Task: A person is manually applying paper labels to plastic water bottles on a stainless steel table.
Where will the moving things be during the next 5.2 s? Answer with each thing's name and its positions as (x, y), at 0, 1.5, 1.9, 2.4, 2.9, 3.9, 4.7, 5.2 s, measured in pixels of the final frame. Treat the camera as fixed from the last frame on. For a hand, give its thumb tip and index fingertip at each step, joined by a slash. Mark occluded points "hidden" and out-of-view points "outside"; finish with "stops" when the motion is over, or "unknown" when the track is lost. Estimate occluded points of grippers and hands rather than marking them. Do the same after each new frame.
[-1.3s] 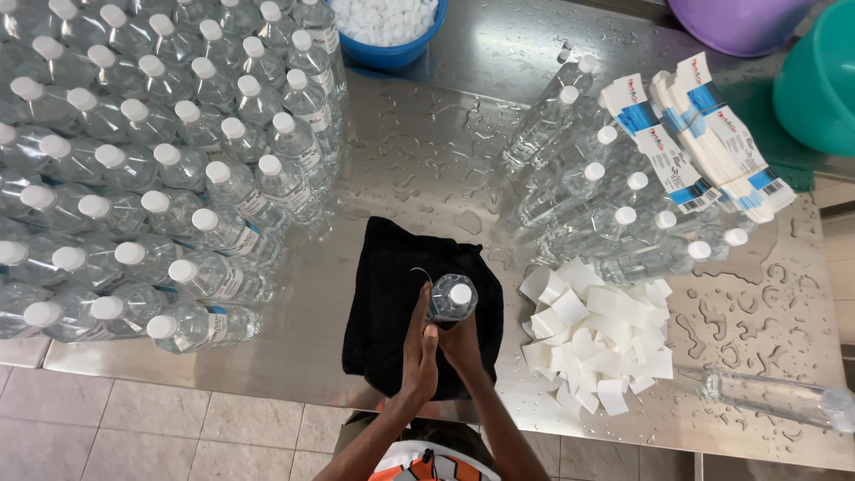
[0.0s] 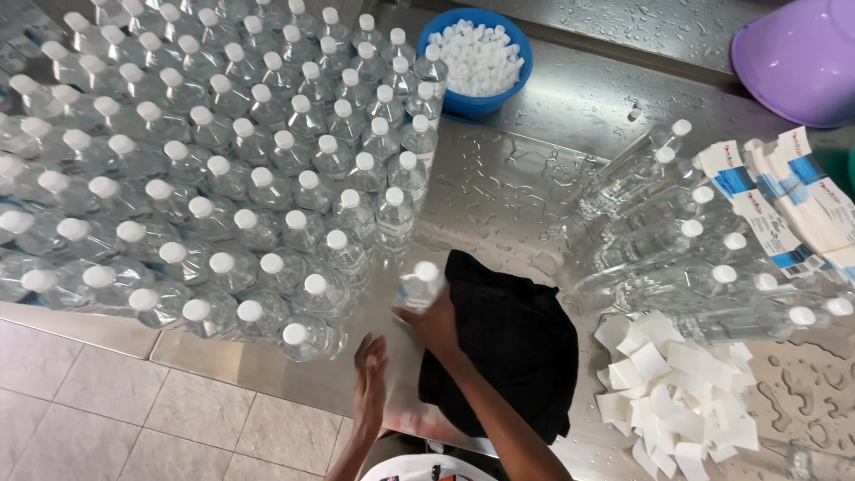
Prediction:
clear water bottle with white cap: (417, 290) hidden (395, 266) stops
clear water bottle with white cap: (644, 247) (644, 247) (620, 255) (518, 327) (516, 347) (518, 355) stops
blue and white bottle label: hidden hidden (755, 203) (799, 216) (720, 279) (613, 352) (606, 392) (669, 426)
left hand: (371, 357)/(370, 334) (617, 260)/(615, 207) (606, 259)/(587, 221) (506, 303)/(498, 298) (528, 335)/(488, 307) (564, 365)/(569, 334) (621, 382)/(621, 370) (637, 432)/(625, 426)
right hand: (395, 310)/(435, 273) (768, 274)/(765, 258) (790, 257)/(796, 254) (853, 263)/(850, 254) (810, 315)/(825, 277) (736, 360)/(749, 338) (621, 392)/(622, 366) (754, 403)/(733, 395)

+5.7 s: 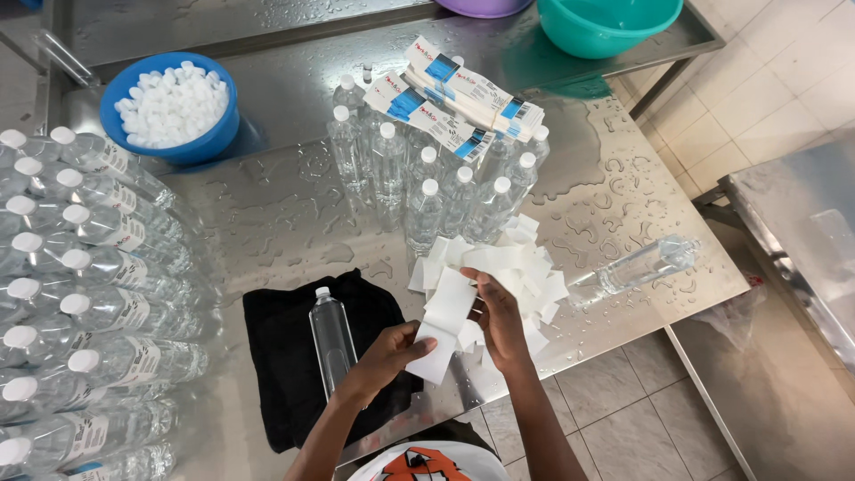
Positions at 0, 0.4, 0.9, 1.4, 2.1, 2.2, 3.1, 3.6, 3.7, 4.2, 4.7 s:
blue and white bottle label: (442, 325) (432, 337) (458, 368) (431, 364) (418, 339) (426, 326) (445, 321) (597, 322) (598, 309) (392, 322) (358, 337)
white backing paper piece: hidden hidden (503, 280) (494, 260) (494, 260) (494, 260) (494, 260) (494, 260) (494, 260) hidden hidden
left hand: (435, 342)/(443, 341) (428, 351)/(433, 342) (445, 397)/(447, 376) (428, 368)/(428, 334) (380, 320)/(387, 293) (375, 330)/(371, 311) (398, 325)/(405, 321) (454, 267)/(445, 256) (487, 284)/(473, 261) (390, 326)/(385, 294) (337, 326)/(342, 289)
right hand: (482, 284)/(460, 277) (445, 330)/(455, 305) (503, 290)/(507, 278) (515, 260)/(532, 255) (440, 321)/(433, 320) (454, 315)/(447, 333) (461, 328)/(447, 344) (590, 327)/(596, 322) (569, 318)/(583, 312) (407, 337)/(403, 306) (366, 345)/(372, 325)

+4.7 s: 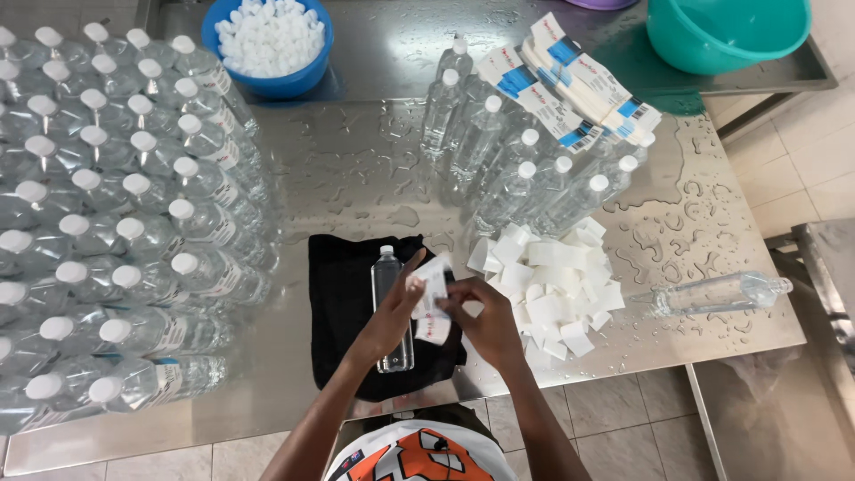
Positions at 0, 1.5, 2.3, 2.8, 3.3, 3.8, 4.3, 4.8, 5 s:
clear water bottle with white cap: (390, 305) (390, 305) (390, 305) (390, 305) (391, 301) (393, 278) (398, 286) stops
blue and white bottle label: (432, 298) (389, 288) (390, 284) (391, 286) (391, 282) (394, 283) (398, 293) stops
left hand: (419, 283)/(422, 249) (365, 278)/(358, 285) (367, 276)/(363, 286) (372, 278)/(367, 286) (374, 273)/(373, 279) (375, 277)/(379, 266) (399, 319)/(385, 270) (408, 316)/(388, 276) (407, 314)/(387, 277)
right hand: (436, 308)/(444, 290) (419, 280)/(417, 285) (419, 277)/(421, 291) (419, 280)/(419, 287) (411, 279)/(410, 277) (417, 249)/(411, 250) (432, 301)/(438, 284) (436, 264)/(414, 242) (443, 259)/(411, 240)

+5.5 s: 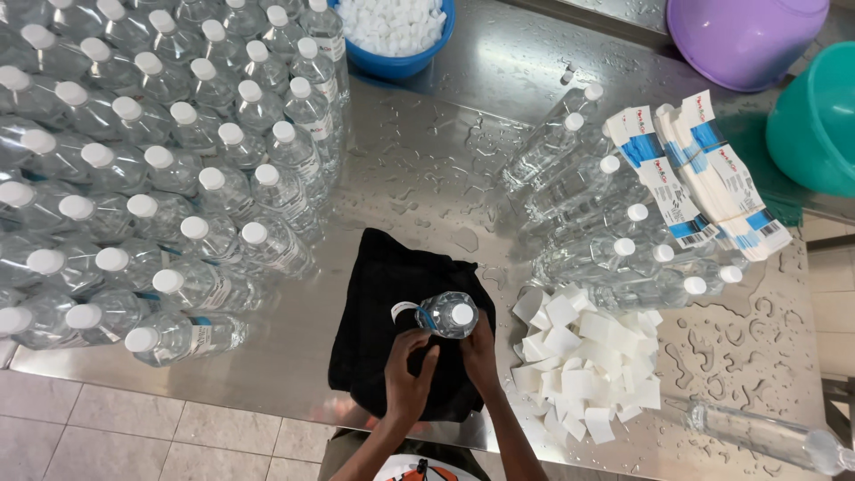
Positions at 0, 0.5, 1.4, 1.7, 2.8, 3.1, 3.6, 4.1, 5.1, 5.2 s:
clear water bottle with white cap: (448, 315) (444, 334) (389, 329) (278, 312) hidden hidden hidden (259, 304) stops
clear water bottle with white cap: (540, 154) (540, 154) (540, 154) (540, 154) (540, 154) (540, 154) (516, 159) (421, 321) (430, 352) (430, 352)
blue and white bottle label: (436, 315) (441, 337) (386, 332) (280, 316) hidden hidden hidden hidden hidden hidden
blue and white bottle label: hidden hidden hidden hidden (672, 180) (672, 180) (686, 186) (633, 263) (497, 341) (498, 344)
left hand: (433, 347)/(429, 334) (423, 329)/(452, 298) (292, 334)/(300, 291) (256, 387)/(237, 363) (523, 274)/(517, 235) (536, 181)/(514, 114) (529, 157)/(494, 124) (440, 300)/(422, 288) (422, 350)/(442, 331) (419, 348)/(442, 330)
right hand: (457, 327)/(462, 303) (410, 341)/(425, 312) (363, 346)/(383, 306) (269, 332)/(296, 287) (556, 350)/(536, 317) (680, 257)/(677, 237) (721, 249)/(729, 236) (690, 297)/(703, 261) (597, 348)/(612, 321) (599, 353)/(613, 324)

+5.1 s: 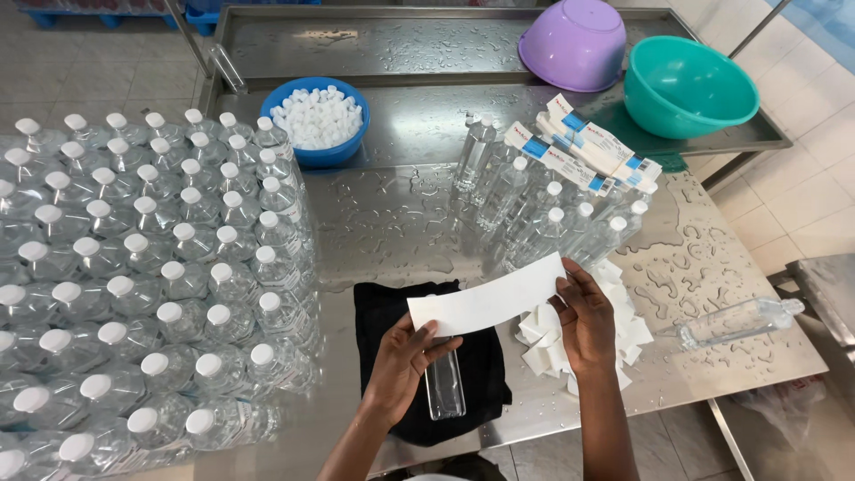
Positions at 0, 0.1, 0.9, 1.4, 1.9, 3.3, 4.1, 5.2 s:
blue and white bottle label: (486, 299) (488, 301) (499, 334) (542, 335) (550, 352) (536, 352) (563, 363) (657, 351)
left hand: (432, 324)/(442, 310) (429, 321)/(442, 308) (511, 329)/(514, 329) (541, 339)/(538, 335) (520, 364)/(518, 353) (537, 349)/(533, 336) (545, 353)/(546, 343) (570, 291)/(546, 283)
right hand: (563, 282)/(566, 261) (565, 284)/(568, 263) (523, 346)/(527, 325) (583, 329)/(581, 326) (606, 313)/(587, 306) (556, 357)/(542, 336) (550, 352)/(547, 355) (667, 346)/(658, 347)

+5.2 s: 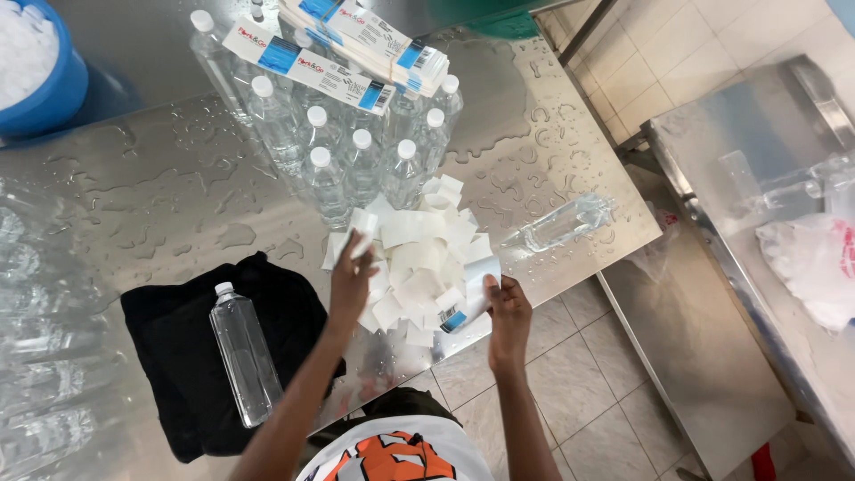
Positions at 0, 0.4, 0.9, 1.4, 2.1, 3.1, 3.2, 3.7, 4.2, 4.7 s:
clear water bottle with white cap: (246, 355) (246, 355) (246, 355) (246, 355) (246, 355) (246, 355) (246, 355) (246, 355) (244, 344) (225, 315)
blue and white bottle label: (472, 291) (376, 277) (341, 347) (272, 342) (192, 383) (243, 313) (242, 314) (252, 314) (242, 319) (235, 316)
left hand: (371, 245)/(358, 233) (345, 344)/(339, 338) (290, 414)/(323, 402) (228, 451)/(246, 374) (179, 387)/(207, 390) (199, 321)/(217, 338) (196, 320)/(212, 343) (214, 322)/(225, 326) (207, 325)/(229, 325) (200, 311)/(211, 295)
right hand: (488, 277)/(485, 275) (403, 273)/(404, 277) (397, 324)/(390, 337) (293, 361)/(298, 339) (250, 389)/(239, 382) (271, 294)/(278, 299) (272, 293)/(279, 298) (270, 294)/(278, 301) (255, 298)/(257, 311) (254, 278)/(257, 281)

